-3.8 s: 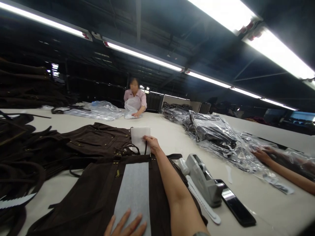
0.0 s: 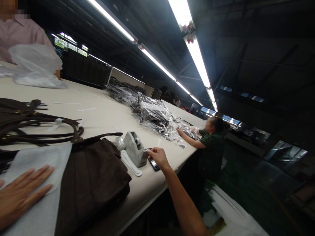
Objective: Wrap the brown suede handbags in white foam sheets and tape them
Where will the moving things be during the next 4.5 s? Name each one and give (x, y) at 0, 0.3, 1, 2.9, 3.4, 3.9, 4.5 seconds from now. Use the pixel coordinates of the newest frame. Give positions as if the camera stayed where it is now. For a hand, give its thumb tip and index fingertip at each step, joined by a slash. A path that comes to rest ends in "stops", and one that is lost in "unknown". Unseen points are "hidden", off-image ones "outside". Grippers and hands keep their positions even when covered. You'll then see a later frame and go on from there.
white foam sheet: hidden (32, 200) (24, 221) hidden hidden (23, 227) (29, 224)
right hand: (148, 151)/(149, 155) (151, 161)/(150, 164) (48, 182)/(49, 183) (141, 147)/(143, 148) (148, 153)/(147, 156) (117, 163)/(116, 166) (31, 196)/(37, 189)

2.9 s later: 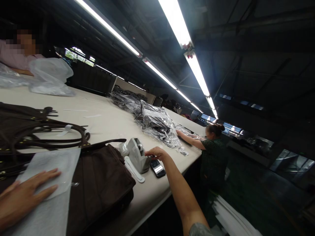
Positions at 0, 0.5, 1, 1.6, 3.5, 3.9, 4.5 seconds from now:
white foam sheet: hidden hidden (31, 231) (37, 229) hidden hidden (43, 222)
right hand: (144, 153)/(146, 155) (151, 159)/(149, 163) (124, 167)/(123, 171) (43, 198)/(49, 191) (152, 153)/(153, 156) (152, 164)/(152, 170) (149, 170)/(152, 174)

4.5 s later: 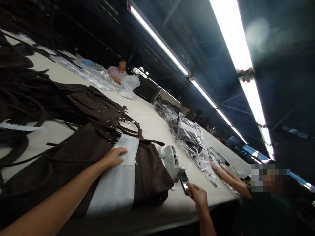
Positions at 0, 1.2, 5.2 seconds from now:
brown suede handbag: (103, 170) (103, 170) (112, 177)
white foam sheet: (118, 177) (113, 175) (106, 178)
left hand: (125, 158)/(127, 152) (119, 153)/(119, 149) unknown
right hand: (184, 179)/(185, 184) (111, 167)/(117, 167) (165, 184)/(162, 172)

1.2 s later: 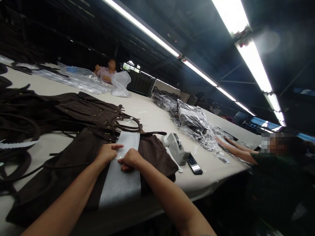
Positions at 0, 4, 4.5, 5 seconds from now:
brown suede handbag: (106, 167) (118, 172) (141, 143) (150, 93)
white foam sheet: (123, 170) (113, 175) (122, 134) (156, 95)
right hand: (117, 164)/(122, 163) (168, 170)/(166, 160) (183, 141)/(180, 130) unknown

